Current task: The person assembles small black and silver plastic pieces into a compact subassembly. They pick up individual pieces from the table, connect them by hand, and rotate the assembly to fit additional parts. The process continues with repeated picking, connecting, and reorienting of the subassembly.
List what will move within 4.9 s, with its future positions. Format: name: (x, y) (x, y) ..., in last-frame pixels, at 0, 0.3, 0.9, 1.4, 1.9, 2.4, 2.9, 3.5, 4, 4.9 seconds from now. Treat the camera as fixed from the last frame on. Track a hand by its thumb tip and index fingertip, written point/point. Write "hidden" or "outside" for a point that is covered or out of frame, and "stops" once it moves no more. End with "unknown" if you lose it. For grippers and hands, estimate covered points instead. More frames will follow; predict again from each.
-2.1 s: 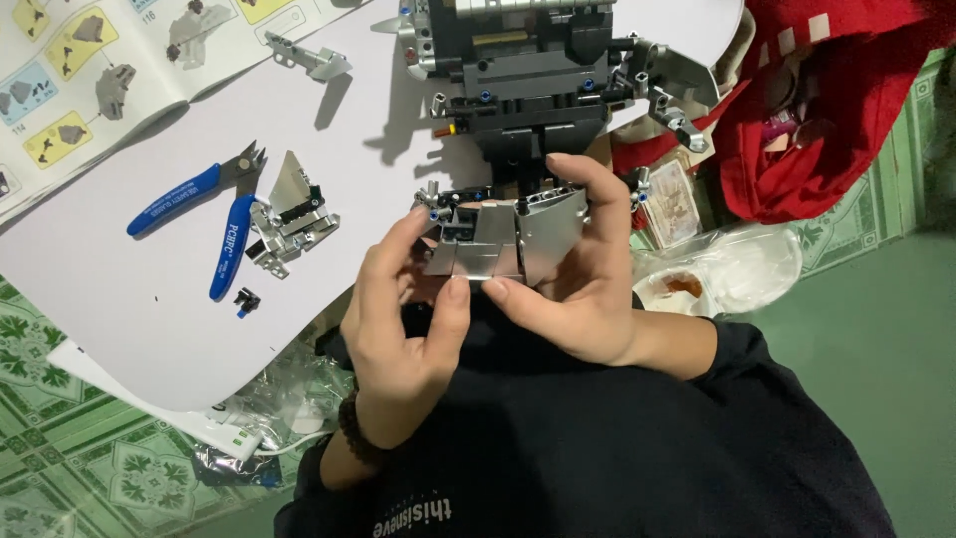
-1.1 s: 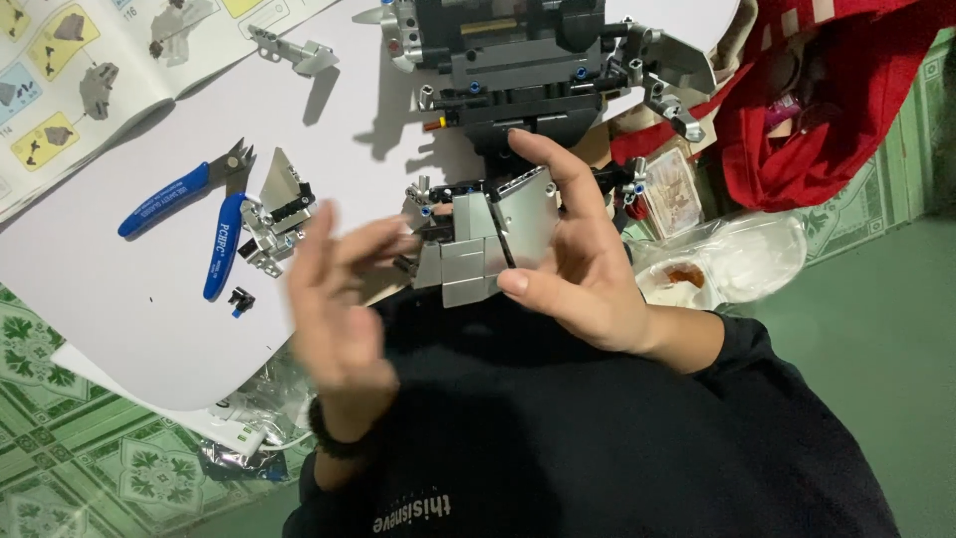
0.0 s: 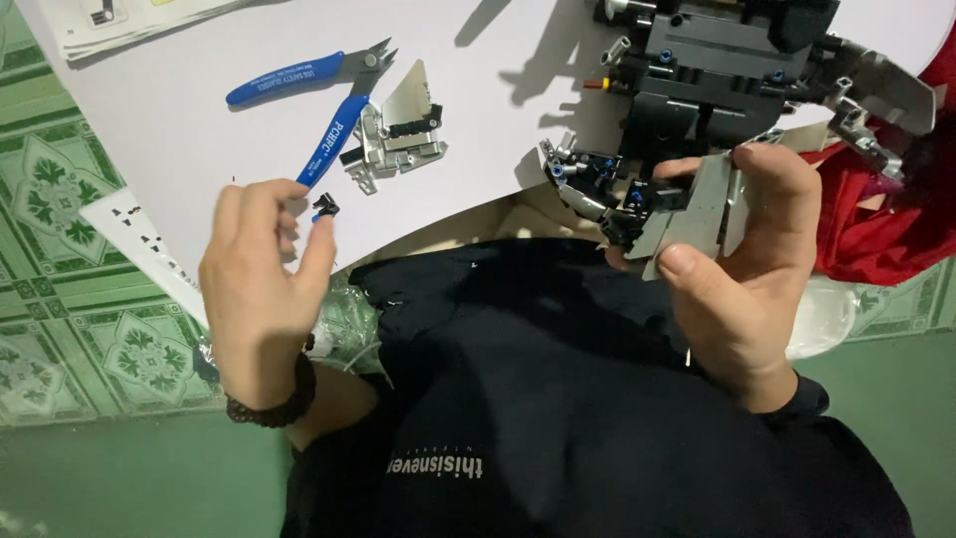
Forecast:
silver and black panel subassembly: (692, 217) (673, 221) (641, 223) (629, 230) (642, 231) (635, 232) (631, 235) (631, 238) (621, 252) (576, 279)
small silver wedge tile: hidden hidden (394, 237) (554, 265) (561, 250) (554, 257) (543, 269) (533, 306) (472, 228) (417, 317)
left hand: (324, 227)/(301, 193) (383, 205)/(345, 168) (363, 229)/(382, 223) (529, 250)/(529, 264) (561, 242)/(547, 254) (537, 278)/(570, 258) (567, 281)/(571, 293) (539, 313)/(548, 329) (466, 242)/(485, 205) (443, 286)/(470, 233)
right hand: (663, 261)/(750, 151) (649, 269)/(723, 158) (620, 271)/(677, 165) (604, 277)/(687, 182) (594, 282)/(697, 189) (613, 273)/(698, 185) (612, 280)/(686, 185) (666, 284)/(617, 151) (686, 304)/(590, 170) (627, 330)/(550, 211)

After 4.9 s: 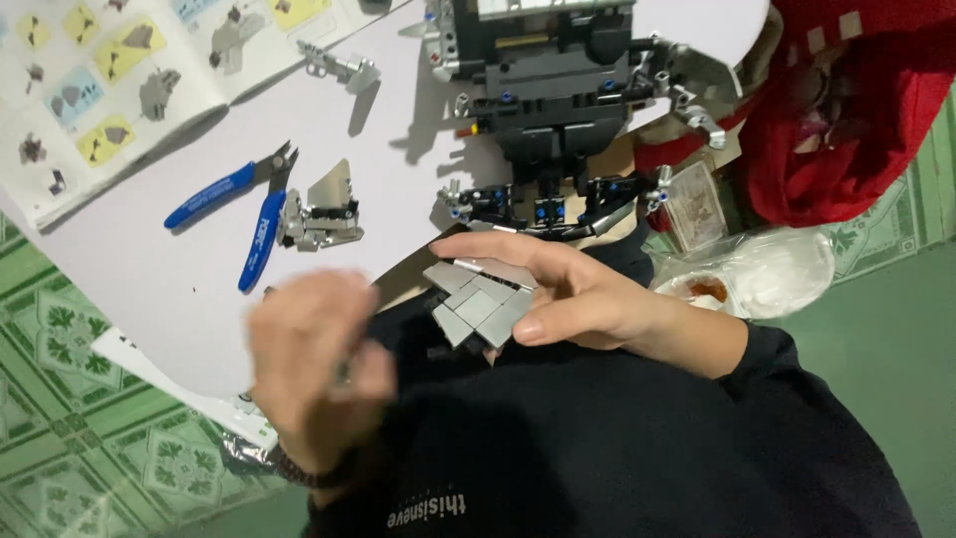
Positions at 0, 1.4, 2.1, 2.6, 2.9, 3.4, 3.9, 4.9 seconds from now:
silver and black panel subassembly: (478, 303) (488, 318) (481, 325) (483, 321) (490, 321) (490, 326) (488, 328) (483, 351)
left hand: (370, 336)/(369, 288) (456, 370)/(461, 325) (435, 351)/(450, 324) (431, 348)/(445, 326) (449, 363)/(451, 343) (449, 376)/(448, 361) (452, 376)/(451, 363) (444, 382)/(448, 363)
right hand: (528, 339)/(447, 249) (516, 338)/(471, 303) (509, 345)/(466, 319) (519, 338)/(492, 260) (519, 344)/(495, 270) (521, 342)/(492, 280) (513, 326)/(497, 269) (517, 358)/(488, 327)

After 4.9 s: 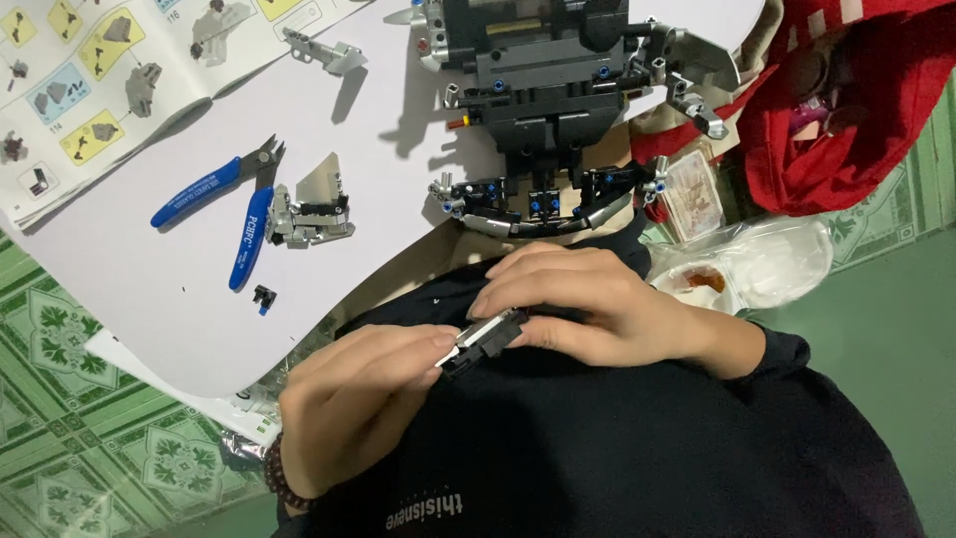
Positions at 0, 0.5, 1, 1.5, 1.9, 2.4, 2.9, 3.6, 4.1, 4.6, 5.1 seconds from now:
silver and black panel subassembly: (481, 341) (489, 334) (491, 336) (495, 349) (492, 345) (499, 303) (501, 303) (501, 318) (506, 327) (518, 331) (517, 332)
small rectangular silver tile: hidden hidden hidden hidden hidden (461, 322) (460, 336) (384, 237) (374, 221) stops
left hand: (442, 373)/(446, 353) (433, 354)/(439, 329) (417, 343)/(429, 295) (449, 331)/(456, 303) (461, 328)/(452, 312) (470, 326)/(450, 322) (463, 334)/(445, 330) (375, 226)/(370, 231) (423, 345)/(430, 334) (509, 343)/(493, 319) (513, 345)/(496, 318)
right hand: (517, 347)/(486, 316) (517, 346)/(486, 310) (518, 337)/(483, 292) (503, 309)/(462, 295) (501, 300)/(456, 292) (507, 329)/(467, 283) (506, 308)/(480, 265) (510, 332)/(473, 276) (522, 346)/(504, 315) (532, 353)/(520, 312) (532, 347)/(513, 312)

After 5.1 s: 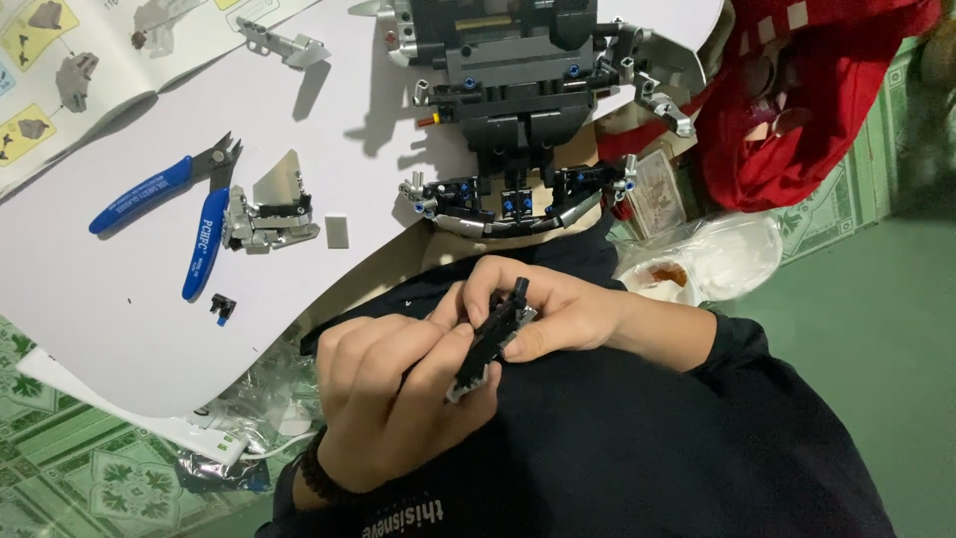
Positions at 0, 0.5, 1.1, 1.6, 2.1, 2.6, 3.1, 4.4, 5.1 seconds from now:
silver and black panel subassembly: (491, 341) (493, 340) (488, 337) (495, 335) (493, 331) (501, 318) (505, 324) (493, 314) (485, 310)
small silver wedge tile: hidden hidden hidden hidden hidden (217, 360) hidden (259, 359) (441, 304)
left hand: (488, 353)/(471, 327) (492, 355)/(471, 326) (489, 353)/(464, 326) (493, 351)/(471, 320) (491, 343)/(468, 324) (239, 319)/(230, 286) (221, 284)/(222, 260) (315, 308)/(296, 304) (438, 328)/(386, 288)
right hand: (507, 355)/(486, 320) (509, 352)/(482, 319) (502, 353)/(478, 317) (504, 348)/(488, 314) (504, 348)/(486, 312) (514, 338)/(509, 290) (516, 339)/(489, 288) (499, 302)/(460, 278) (485, 315)/(460, 267)

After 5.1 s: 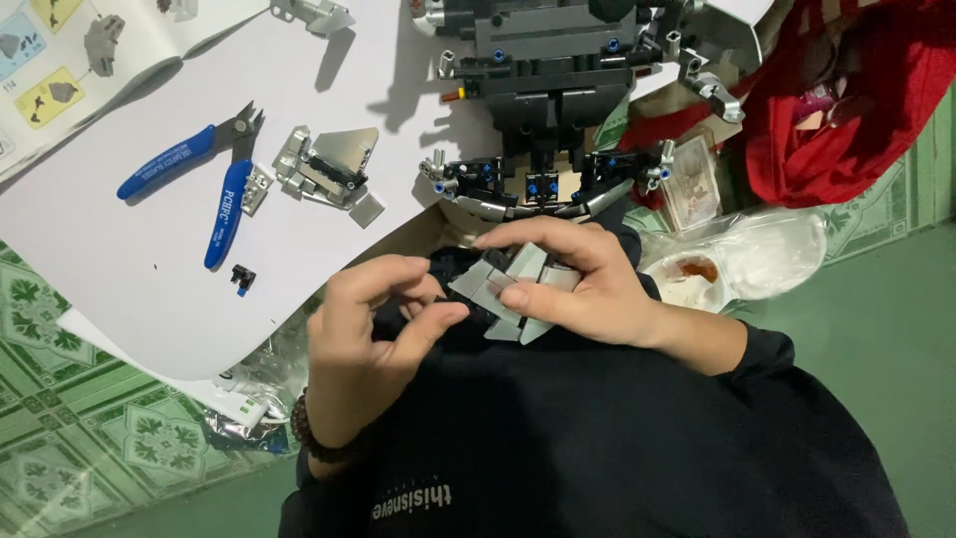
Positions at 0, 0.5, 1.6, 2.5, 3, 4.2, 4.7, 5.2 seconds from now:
silver and black panel subassembly: (512, 291) (509, 287) (505, 291) (519, 304) (523, 308) (496, 316) (511, 305) (498, 310)
left hand: (463, 306)/(412, 262) (460, 300)/(409, 254) (465, 276)/(454, 234) (483, 328)/(497, 300) (496, 333)/(502, 305) (473, 356)/(466, 356) (491, 360)/(494, 363) (493, 340)/(473, 340)
right hand: (512, 297)/(489, 245) (506, 289)/(482, 243) (508, 275)/(473, 250) (510, 263)/(475, 287) (511, 269)/(491, 296) (507, 334)/(515, 317) (531, 344)/(523, 339) (517, 353)/(520, 314)

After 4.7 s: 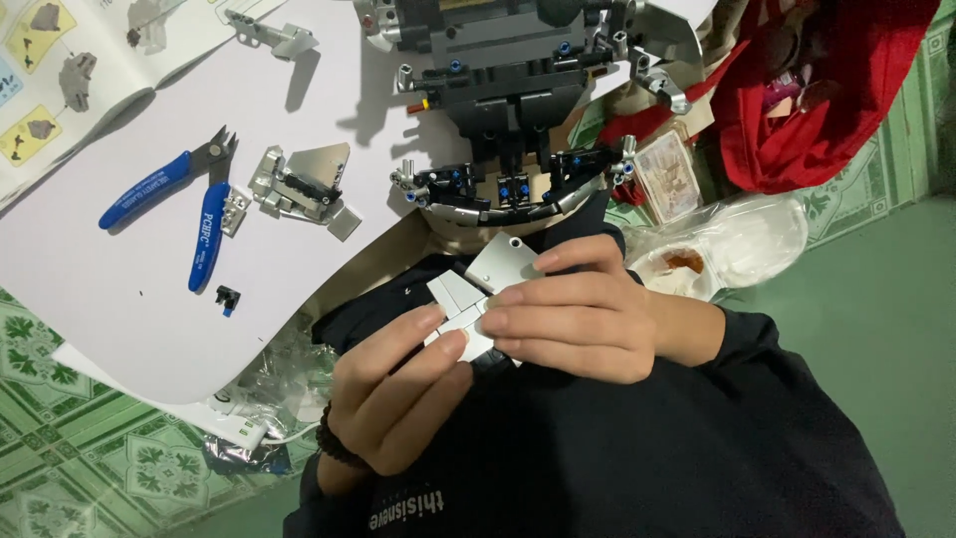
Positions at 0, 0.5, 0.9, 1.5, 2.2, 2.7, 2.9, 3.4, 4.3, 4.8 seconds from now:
silver and black panel subassembly: (481, 303) (468, 309) (473, 287) (462, 312) (463, 289) (469, 297) (468, 299) (458, 292) (470, 306) (461, 310)
small silver wedge tile: hidden hidden hidden hidden hidden hidden hidden hidden (334, 281) (157, 267)
left hand: (466, 359)/(468, 361) (467, 339)/(443, 340) (470, 324)/(444, 316) (466, 317)/(451, 298) (449, 312)/(433, 279) (442, 318)/(433, 283) (441, 315)/(435, 284) (453, 306)/(437, 279) (327, 292)/(323, 281) (159, 265)/(145, 256)
right hand: (503, 340)/(493, 336) (489, 350)/(486, 312) (489, 316)/(485, 324) (489, 302)/(465, 290) (481, 315)/(456, 252) (496, 305)/(465, 255) (492, 300)/(471, 263) (488, 293)/(471, 278) (485, 297)/(475, 303) (491, 295)/(470, 301)

